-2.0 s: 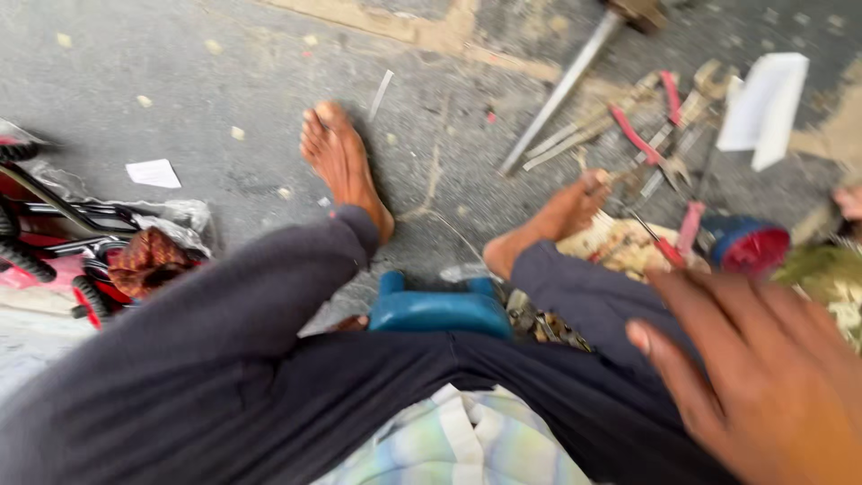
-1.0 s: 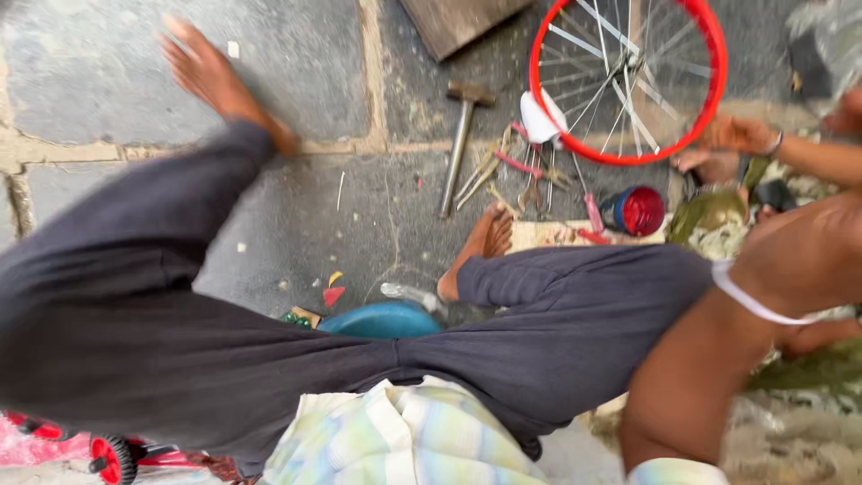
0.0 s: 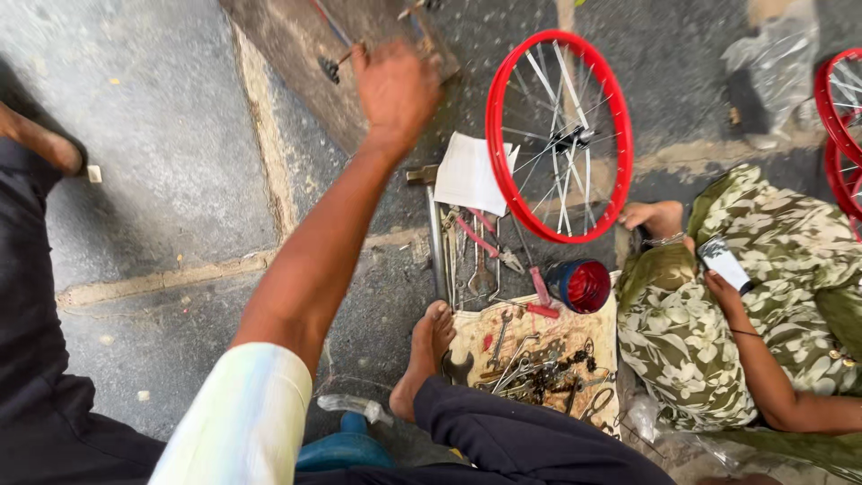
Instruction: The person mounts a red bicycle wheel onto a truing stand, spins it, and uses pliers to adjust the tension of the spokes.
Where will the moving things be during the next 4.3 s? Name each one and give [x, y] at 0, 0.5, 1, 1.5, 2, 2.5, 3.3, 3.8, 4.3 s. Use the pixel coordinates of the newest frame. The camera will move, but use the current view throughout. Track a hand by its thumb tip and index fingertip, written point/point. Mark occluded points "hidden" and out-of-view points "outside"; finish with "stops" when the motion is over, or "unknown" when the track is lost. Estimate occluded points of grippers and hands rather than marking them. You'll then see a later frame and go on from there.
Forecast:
metal truing stand with wooden base: [337, 54] [281, 188] [301, 294] [280, 287] [275, 249] [288, 279] stops
red spoked bicycle wheel: [562, 137] [562, 137] [562, 137] [562, 137] [562, 137] [562, 137] [553, 114] hidden hidden
left hand: [435, 57]/[405, 34] [331, 230]/[276, 235] [342, 356]/[303, 348] [358, 328]/[311, 286] [325, 336]/[279, 284] [312, 329]/[260, 275] [331, 339]/[277, 292] outside outside
right hand: [809, 447]/[794, 407] outside/[753, 465] [759, 390]/[770, 365] [556, 425]/[556, 378] [638, 239]/[630, 239] [769, 224]/[751, 217] [555, 141]/[546, 146] outside unknown

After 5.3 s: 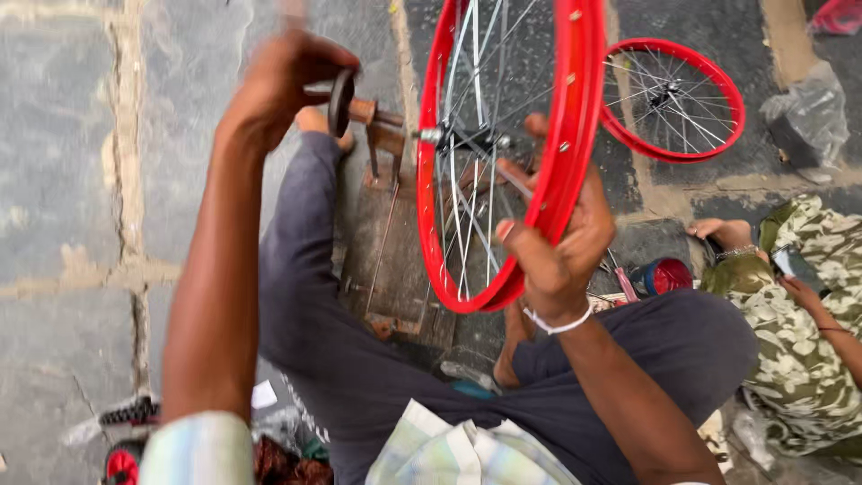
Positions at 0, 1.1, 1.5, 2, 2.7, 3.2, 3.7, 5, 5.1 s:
red spoked bicycle wheel: [485, 140] [394, 149] [403, 136] [409, 123] [400, 126] [408, 126] [403, 140] [391, 136] [395, 131]
left hand: [278, 13]/[316, 39] [373, 175]/[382, 173] [378, 167]/[388, 172] [384, 147]/[394, 158] [374, 143]/[385, 152] [378, 141]/[389, 152] [376, 137]/[387, 150] [375, 147]/[384, 161] [375, 148]/[384, 162]
right hand: [510, 218]/[543, 126] [541, 201]/[542, 146] [559, 191]/[554, 149] [577, 170]/[545, 170] [537, 199]/[528, 200] [534, 208]/[522, 200] [532, 202]/[519, 198] [532, 185]/[516, 174] [549, 152]/[525, 151]

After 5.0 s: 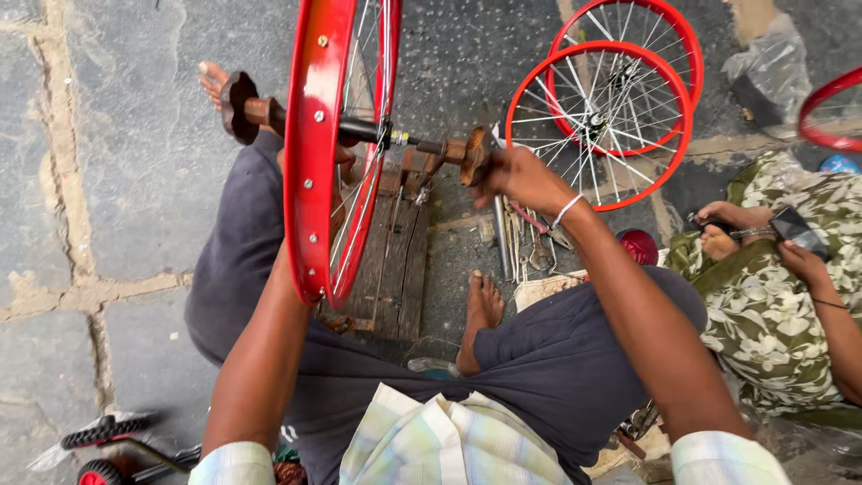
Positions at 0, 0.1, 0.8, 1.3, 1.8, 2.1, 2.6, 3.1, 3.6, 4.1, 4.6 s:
red spoked bicycle wheel: [343, 129] [347, 123] [354, 127] [352, 126] [352, 129] [357, 126] [363, 129] [379, 131] [389, 128] stops
left hand: [330, 141]/[341, 155] [331, 143]/[341, 156] [331, 140]/[341, 155] [328, 128]/[338, 144] [330, 129]/[344, 139] [333, 130]/[346, 134] [346, 145]/[354, 145] [359, 155]/[355, 116] [369, 160]/[358, 107] [369, 164]/[359, 113] [374, 160]/[354, 108]
right hand: [492, 170]/[476, 160] [503, 135]/[482, 136] [494, 162]/[477, 116] [497, 127]/[477, 142] [499, 127]/[475, 146] [516, 111]/[476, 156] [514, 126]/[480, 140] [500, 127]/[471, 131] [501, 125]/[469, 140] [507, 129]/[479, 145] [493, 138]/[481, 118]

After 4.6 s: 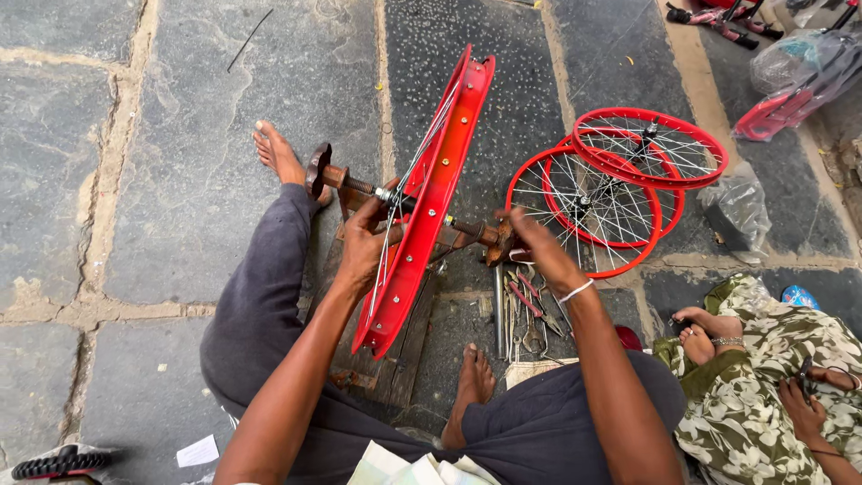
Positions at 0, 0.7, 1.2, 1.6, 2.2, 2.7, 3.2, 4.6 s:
red spoked bicycle wheel: [422, 206] [428, 192] [413, 186] [388, 194] [389, 189] [425, 205] [423, 204] [420, 193]
left hand: [407, 227]/[395, 182] [411, 214]/[404, 182] [403, 214]/[403, 196] [398, 217]/[390, 207] [380, 198]/[383, 190] [402, 227]/[395, 192] [408, 226]/[397, 185] [401, 226]/[390, 188]
right hand: [515, 224]/[503, 205] [518, 219]/[505, 201] [648, 284]/[634, 231] [854, 464]/[803, 360] [786, 417]/[725, 319] [532, 244]/[516, 221] [523, 233]/[515, 202] [525, 207]/[516, 195]

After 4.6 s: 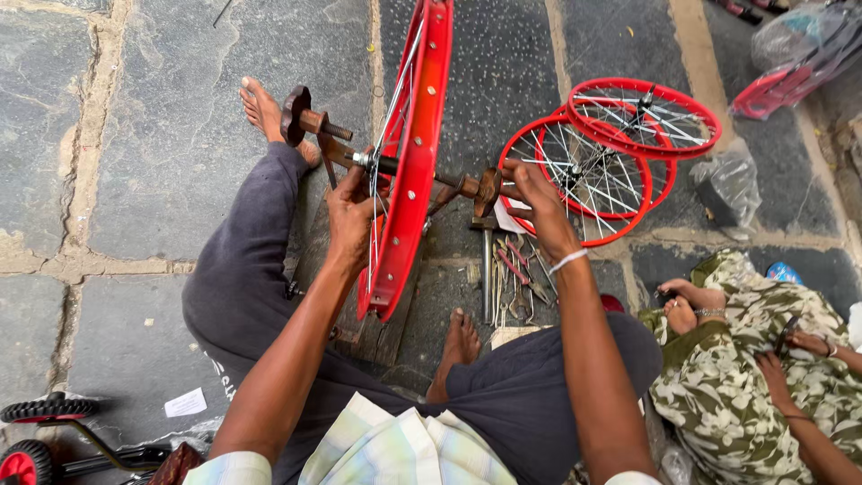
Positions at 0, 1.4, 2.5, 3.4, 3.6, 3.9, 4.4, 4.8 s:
metal truing stand with wooden base: [364, 263] [364, 263] [353, 238] [315, 108] stops
red spoked bicycle wheel: [404, 164] [423, 226] [82, 237] [135, 273] [287, 216] [381, 235] [415, 240] [451, 236]
left hand: [384, 198]/[373, 159] [395, 244]/[379, 195] [157, 294]/[141, 271] [217, 248]/[214, 227] [303, 239]/[303, 220] [379, 256]/[376, 240] [387, 249]/[385, 234] [464, 273]/[450, 213]
right hand: [510, 179]/[503, 168] [530, 153]/[504, 70] [389, 278]/[403, 267] [354, 197]/[353, 193] [399, 195]/[395, 194] [439, 264]/[429, 252] [405, 323]/[434, 284] [424, 341]/[437, 327]

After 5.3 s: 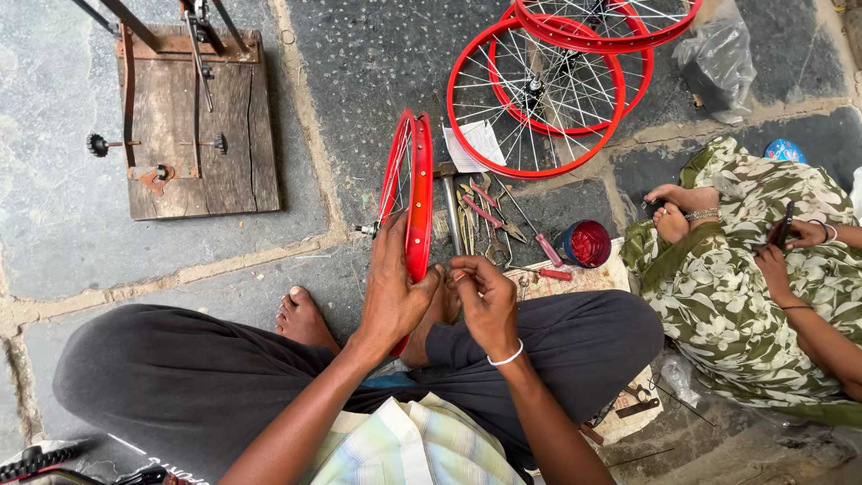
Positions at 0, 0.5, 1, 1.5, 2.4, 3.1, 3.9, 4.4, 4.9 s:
red spoked bicycle wheel: [408, 226] [406, 234] [391, 242] [389, 237] [342, 215] [368, 214] [380, 194] [385, 196] [391, 198]
pink-handled pliers: [488, 213] [488, 213] [488, 213] [490, 219] [524, 367] [379, 368] [415, 313] [405, 322] [398, 307]
left hand: [433, 270]/[403, 209] [418, 302]/[401, 236] [417, 319]/[385, 250] [416, 293]/[377, 228] [349, 210]/[367, 198] [383, 141]/[339, 104] [386, 160]/[340, 109] [386, 164]/[350, 124] [391, 163]/[352, 124]
right hand: [458, 274]/[452, 265] [525, 273]/[529, 255] [508, 227]/[519, 214] [537, 225]/[531, 223] [539, 334]/[521, 308] [445, 440]/[408, 409] [406, 363]/[403, 376] [393, 359]/[369, 372] [383, 361]/[375, 377]

